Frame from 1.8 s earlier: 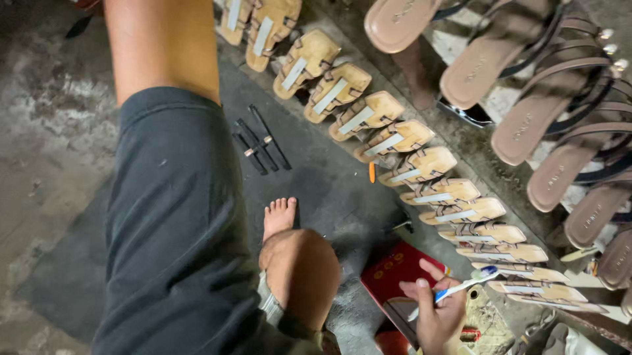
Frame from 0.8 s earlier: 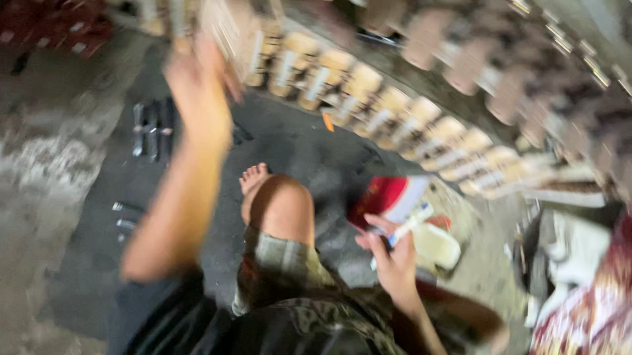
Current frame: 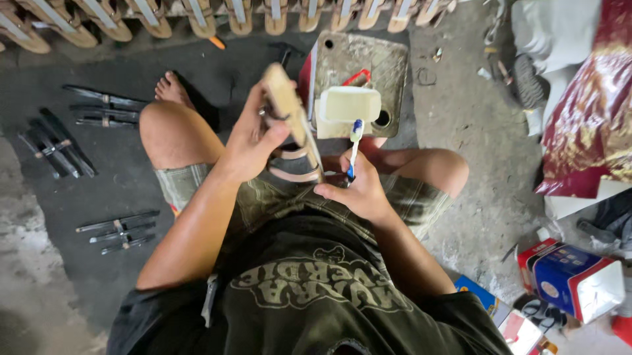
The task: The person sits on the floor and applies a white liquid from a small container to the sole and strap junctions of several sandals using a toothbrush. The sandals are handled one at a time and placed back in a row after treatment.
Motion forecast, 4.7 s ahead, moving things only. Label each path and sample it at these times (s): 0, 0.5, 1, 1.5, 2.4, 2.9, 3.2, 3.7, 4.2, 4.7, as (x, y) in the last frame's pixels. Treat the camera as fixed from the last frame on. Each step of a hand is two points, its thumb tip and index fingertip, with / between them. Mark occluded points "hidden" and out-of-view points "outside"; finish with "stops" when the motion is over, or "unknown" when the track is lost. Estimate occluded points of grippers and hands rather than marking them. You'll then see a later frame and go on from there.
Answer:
white and blue toothbrush: (354, 155) (352, 110) (362, 141) (297, 187) (320, 191) (318, 184) (319, 181) (324, 137) (317, 104) (311, 119)
tan three-strap sandal: (292, 123) (250, 140) (243, 149) (255, 161) (270, 166) (269, 167) (271, 154) (268, 132) (244, 146) (237, 139)
left hand: (280, 120)/(278, 78) (253, 160)/(219, 107) (273, 185)/(224, 132) (273, 224)/(251, 193) (287, 225)/(259, 169) (282, 223)/(252, 144) (285, 212)/(254, 123) (272, 185)/(258, 104) (240, 153)/(251, 73) (206, 89)/(244, 27)
right hand: (315, 187)/(344, 168) (354, 112)/(352, 100) (367, 139)/(364, 132) (306, 197)/(303, 185) (326, 194)/(322, 184) (321, 187)/(322, 177) (326, 180)/(327, 169) (326, 145)/(327, 134) (312, 114)/(322, 106) (308, 119)/(316, 112)

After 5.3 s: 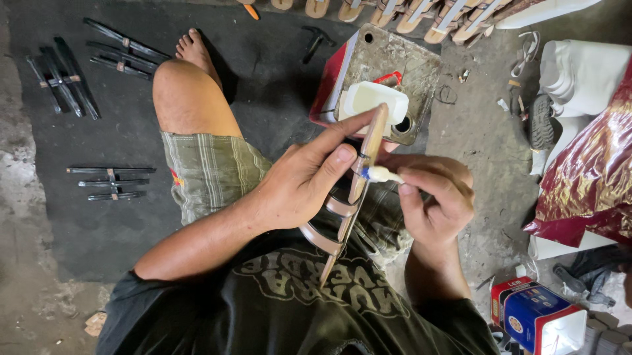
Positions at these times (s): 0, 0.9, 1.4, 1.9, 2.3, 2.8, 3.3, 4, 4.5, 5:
white and blue toothbrush: (396, 178) (397, 128) (403, 130) (374, 174) (372, 187) (374, 202) (377, 202) (371, 221) (356, 187) (371, 226)
tan three-strap sandal: (352, 195) (308, 197) (307, 178) (338, 212) (340, 201) (333, 188) (331, 188) (308, 160) (306, 187) (276, 132)
left hand: (349, 154)/(368, 112) (293, 182)/(305, 131) (296, 164)/(290, 112) (333, 213)/(336, 139) (339, 203)/(339, 122) (334, 185)/(315, 107) (331, 190)/(312, 114) (315, 203)/(266, 115) (307, 220)/(275, 124) (266, 156)/(200, 65)
right hand: (403, 172)/(407, 166) (393, 137)/(394, 128) (395, 127)/(396, 129) (377, 180)/(378, 172) (375, 189)/(377, 182) (377, 201)/(380, 194) (383, 199)/(385, 191) (378, 221)/(380, 212) (367, 192)/(367, 184) (344, 237)/(338, 210)

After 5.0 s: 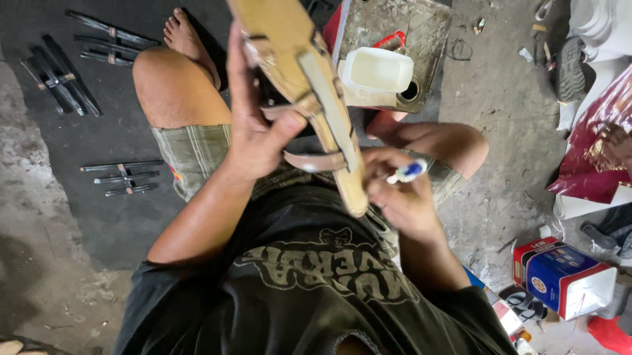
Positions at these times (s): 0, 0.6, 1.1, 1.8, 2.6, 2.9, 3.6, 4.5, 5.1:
white and blue toothbrush: (400, 176) (385, 145) (367, 148) (378, 159) (368, 185) (373, 199) (398, 74) (374, 162) (375, 167)
tan three-strap sandal: (306, 89) (327, 71) (331, 88) (339, 94) (319, 85) (323, 85) (323, 105) (347, 101) (345, 102)
left hand: (300, 113)/(232, 29) (301, 124)/(320, 77) (318, 141)/(328, 99) (326, 151)/(339, 140) (309, 129)/(315, 92) (319, 122)/(323, 86) (336, 134)/(311, 86) (334, 152)/(329, 150) (337, 144)/(343, 129)
right hand: (374, 187)/(366, 164) (366, 158)/(364, 135) (373, 151)/(375, 143) (388, 157)/(390, 150) (371, 184)/(379, 173) (360, 157)/(383, 150) (399, 74)/(399, 62) (383, 166)/(380, 152) (376, 173)/(377, 163)

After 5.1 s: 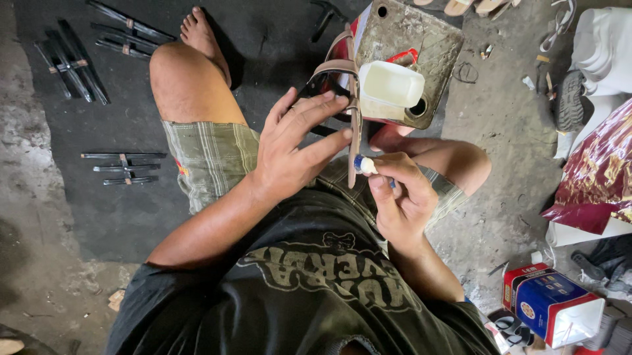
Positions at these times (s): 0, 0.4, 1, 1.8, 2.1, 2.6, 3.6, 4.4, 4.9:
white and blue toothbrush: (375, 172) (401, 147) (412, 129) (419, 137) (419, 141) (415, 162) (401, 161) (386, 178) (380, 196)
tan three-strap sandal: (353, 106) (370, 137) (381, 144) (388, 146) (390, 146) (385, 140) (365, 132) (350, 127) (344, 130)
left hand: (341, 147)/(348, 132) (359, 178)/(363, 120) (373, 184)/(378, 101) (382, 168)/(379, 88) (385, 163)/(385, 86) (377, 149)/(377, 78) (358, 123)/(355, 61) (341, 115)/(336, 54) (329, 112)/(325, 60)
right hand: (376, 178)/(378, 168) (400, 159)/(402, 141) (413, 140)/(415, 130) (421, 143)/(423, 132) (420, 145)/(423, 136) (414, 157)/(416, 155) (401, 162)/(404, 156) (391, 178)/(393, 171) (385, 193)/(389, 187)

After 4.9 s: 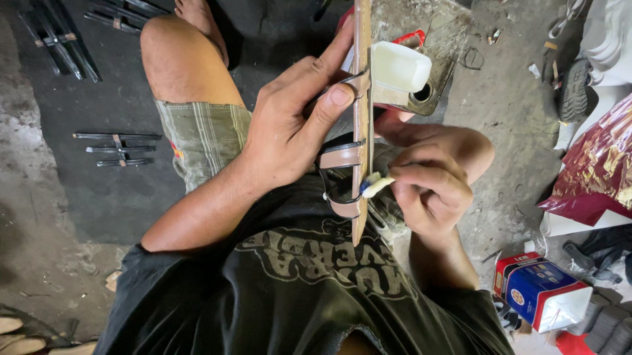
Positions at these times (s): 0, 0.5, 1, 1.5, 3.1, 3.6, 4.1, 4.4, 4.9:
white and blue toothbrush: (390, 180) (383, 190) (418, 98) (502, 68) outside outside (506, 15) (455, 16) (475, 150)
tan three-strap sandal: (360, 113) (353, 112) (356, 129) (381, 108) hidden hidden hidden hidden hidden
tan three-strap sandal: hidden hidden hidden hidden hidden hidden hidden outside (405, 97)
left hand: (346, 95)/(344, 42) (336, 94)/(330, 35) (329, 91)/(333, 37) (349, 140)/(308, 39) unknown
right hand: (394, 178)/(399, 171) (388, 187)/(391, 180) (405, 128)/(404, 124) (484, 114)/(458, 80) outside outside (451, 27)/(453, 12) (431, 39)/outside (411, 190)/(453, 170)

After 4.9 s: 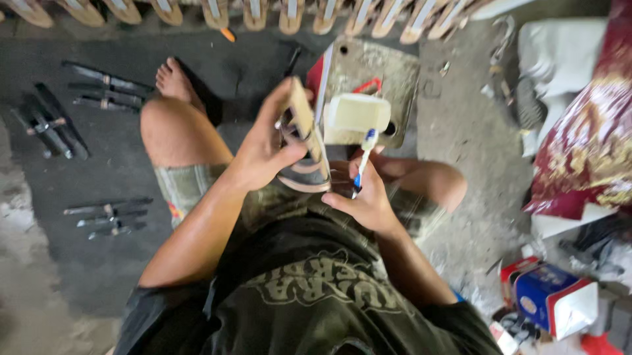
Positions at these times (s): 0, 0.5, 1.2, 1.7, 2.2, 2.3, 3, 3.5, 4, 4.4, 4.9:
white and blue toothbrush: (363, 163) (368, 110) (360, 181) (367, 194) (370, 198) (371, 188) (384, 191) (397, 165) (387, 169) (379, 184) (392, 171)
tan three-strap sandal: (306, 136) (289, 159) (325, 156) (335, 157) (340, 168) (345, 172) (352, 171) (355, 192) (349, 207) stops
left hand: (295, 141)/(294, 97) (290, 164)/(272, 127) (329, 204)/(319, 171) (336, 206)/(329, 173) (343, 213)/(335, 174) (344, 220)/(340, 182) (355, 223)/(351, 155) (354, 210)/(360, 145) (347, 183)/(354, 122) (334, 163)/(345, 111) (337, 166)/(348, 116)
right hand: (328, 198)/(353, 178) (373, 118)/(367, 109) (368, 187)/(365, 178) (372, 193)/(372, 186) (376, 198)/(375, 190) (378, 194)/(377, 185) (387, 198)/(388, 188) (397, 175)/(397, 165) (390, 174)/(393, 166) (380, 178)/(387, 175) (395, 173)/(398, 167)

